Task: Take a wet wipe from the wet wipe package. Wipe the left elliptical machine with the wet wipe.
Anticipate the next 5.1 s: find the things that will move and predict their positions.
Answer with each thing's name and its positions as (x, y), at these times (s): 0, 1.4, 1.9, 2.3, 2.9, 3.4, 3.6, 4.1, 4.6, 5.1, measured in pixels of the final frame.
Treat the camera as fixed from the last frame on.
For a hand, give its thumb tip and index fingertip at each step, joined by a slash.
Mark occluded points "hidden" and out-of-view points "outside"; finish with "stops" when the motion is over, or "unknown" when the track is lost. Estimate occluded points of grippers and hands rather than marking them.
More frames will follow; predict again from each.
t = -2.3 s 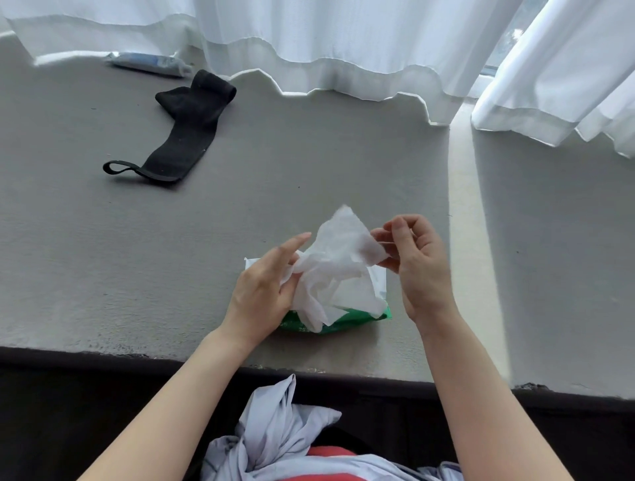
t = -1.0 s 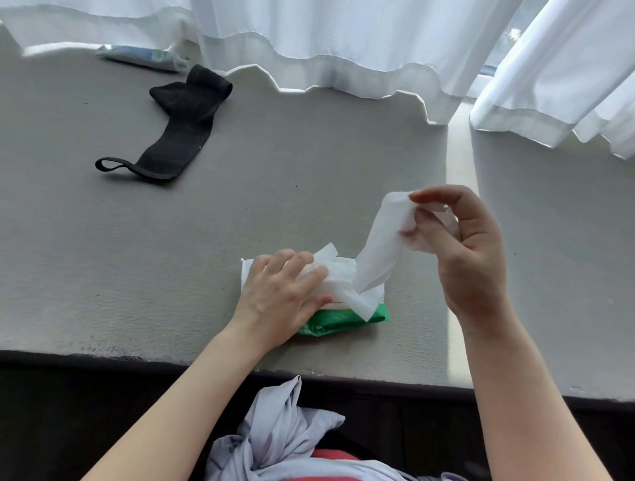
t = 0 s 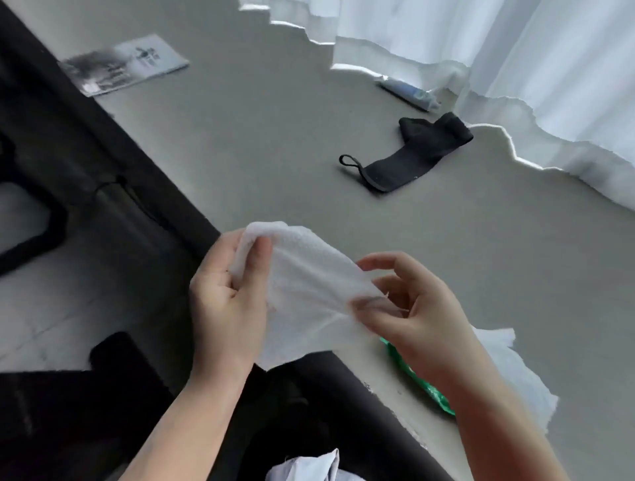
white wet wipe: (303, 293) outside outside outside outside outside outside outside outside outside
left hand: (269, 233)/(283, 242) outside outside outside outside outside outside outside outside outside
right hand: (355, 304)/(352, 271) outside outside outside outside outside outside outside outside outside

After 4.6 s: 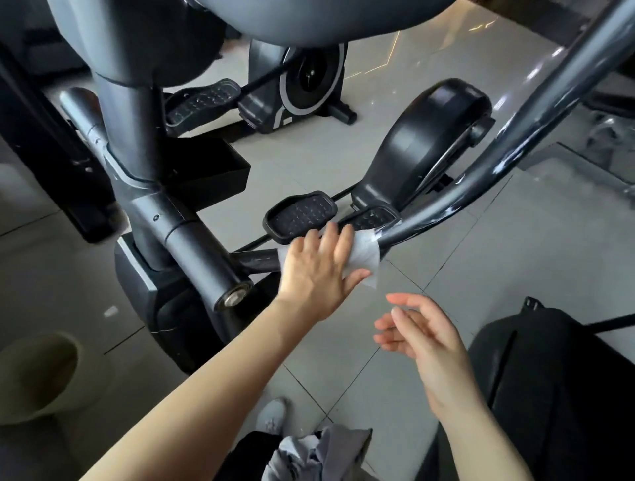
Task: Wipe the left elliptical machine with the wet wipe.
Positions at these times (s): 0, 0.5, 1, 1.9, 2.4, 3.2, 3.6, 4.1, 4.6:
white wet wipe: (347, 255) (395, 241) (331, 257) (546, 113) (570, 108) outside outside outside outside
left hand: (361, 267)/(332, 236) (416, 255)/(383, 220) (339, 259)/(324, 235) (563, 156)/(528, 80) (571, 149)/(553, 76) outside outside outside outside
right hand: (394, 311)/(386, 303) (437, 295)/(430, 287) (465, 266)/(468, 237) outside outside outside outside outside outside

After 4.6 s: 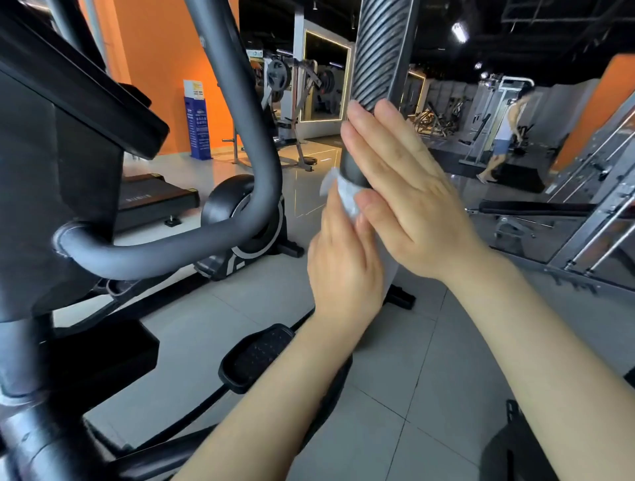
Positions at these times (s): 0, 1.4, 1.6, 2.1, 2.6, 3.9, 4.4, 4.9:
white wet wipe: (345, 196) (276, 416) (291, 404) (283, 403) (286, 396) (279, 411) (320, 379) (365, 273)
left hand: (363, 211)/(342, 182) (278, 405)/(265, 402) (296, 388)/(284, 389) (284, 397)/(270, 403) (294, 393)/(278, 392) (277, 407)/(263, 392) (320, 366)/(304, 359) (362, 266)/(340, 238)
right hand: (360, 175)/(353, 119) (350, 208)/(360, 155) (342, 285)/(345, 239) (325, 377)/(323, 332) (338, 443)/(339, 397) (314, 470)/(315, 422) (339, 442)/(339, 399) (384, 386)/(396, 340)

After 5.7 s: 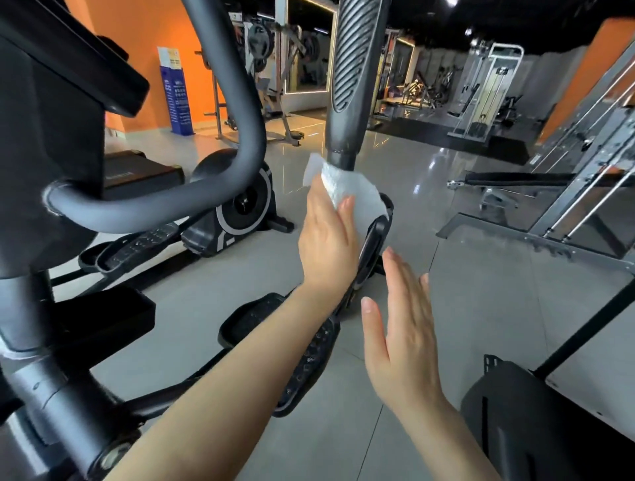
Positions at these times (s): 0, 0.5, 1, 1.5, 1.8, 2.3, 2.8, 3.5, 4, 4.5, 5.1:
white wet wipe: (352, 196) (350, 178) (337, 239) (328, 383) (307, 441) (295, 437) (291, 354) (270, 345) (290, 327) (328, 193) (342, 216)
left hand: (345, 195)/(315, 168) (333, 165)/(313, 150) (330, 258)/(343, 234) (313, 362)/(331, 375) (328, 411)/(309, 411) (255, 445)/(256, 445) (88, 396)/(92, 390) (151, 394)/(172, 368) (158, 389)/(175, 362) (177, 381)/(189, 351) (277, 263)/(286, 237)
right hand: (372, 295)/(389, 250) (393, 314)/(411, 271) (372, 338)/(392, 296) (359, 363)/(369, 322) (295, 396)/(319, 394) (304, 423)/(294, 405) (293, 376)/(283, 352) (284, 373)/(264, 340) (276, 365)/(284, 332) (335, 235)/(326, 194) (333, 249)/(349, 206)

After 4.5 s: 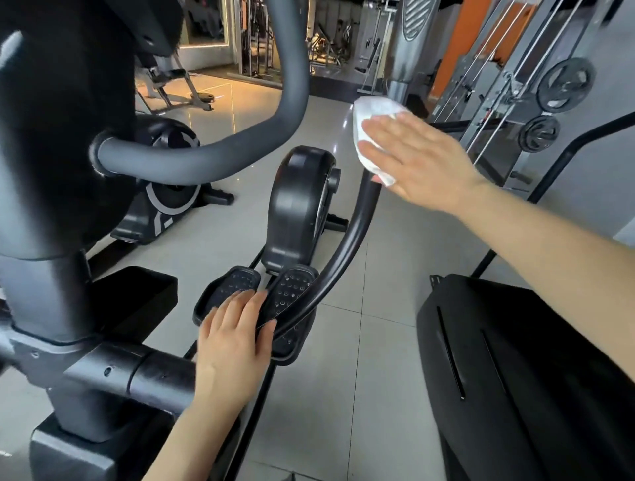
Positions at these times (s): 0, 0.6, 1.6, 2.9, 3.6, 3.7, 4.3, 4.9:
white wet wipe: (375, 129) (396, 146) (373, 130) (351, 210) (293, 315) (292, 316) (258, 336) (309, 287)
left hand: (269, 322)/(261, 298) (359, 191)/(343, 173) (397, 227)/(345, 218) (337, 285)/(313, 268) (254, 342)/(237, 315) (241, 346)/(226, 320) (230, 349)/(217, 323) (219, 352)/(206, 326)
right hand: (385, 166)/(370, 131) (392, 176)/(401, 137) (379, 134)/(392, 100) (356, 211)/(370, 189) (301, 306)/(323, 289) (302, 306)/(323, 288) (265, 322)/(285, 320) (311, 306)/(301, 289)

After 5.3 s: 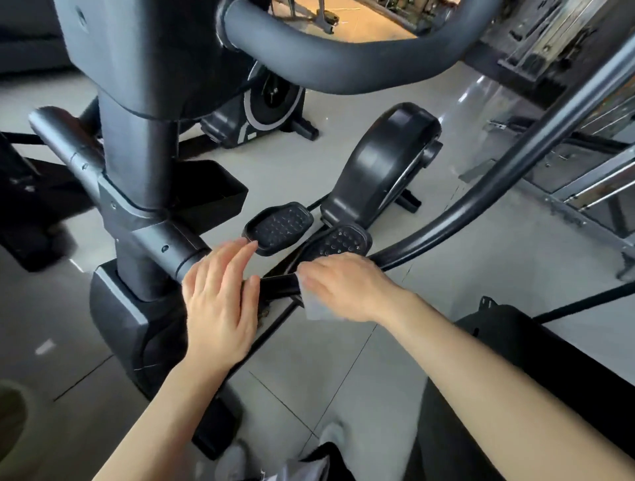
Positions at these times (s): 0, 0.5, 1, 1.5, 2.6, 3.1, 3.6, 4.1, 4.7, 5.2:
white wet wipe: (316, 298) (298, 294) (449, 235) (553, 142) (463, 201) (466, 181) (584, 90) (434, 241) (498, 187) (380, 267)
left hand: (247, 271)/(249, 242) (250, 272)/(254, 245) (359, 274)/(346, 249) (377, 275)/(355, 235) (472, 194)/(476, 161) (562, 189)/(511, 168) (586, 175)/(536, 150) (591, 268)/(572, 257) (573, 253)/(548, 245) (506, 310)/(495, 294)
right hand: (307, 273)/(303, 272) (297, 283)/(298, 275) (474, 235)/(458, 227) (589, 112)/(552, 109) (477, 215)/(456, 202) (468, 197)/(473, 187) (581, 121)/(578, 101) (441, 232)/(425, 246) (491, 193)/(492, 203) (391, 251)/(380, 271)

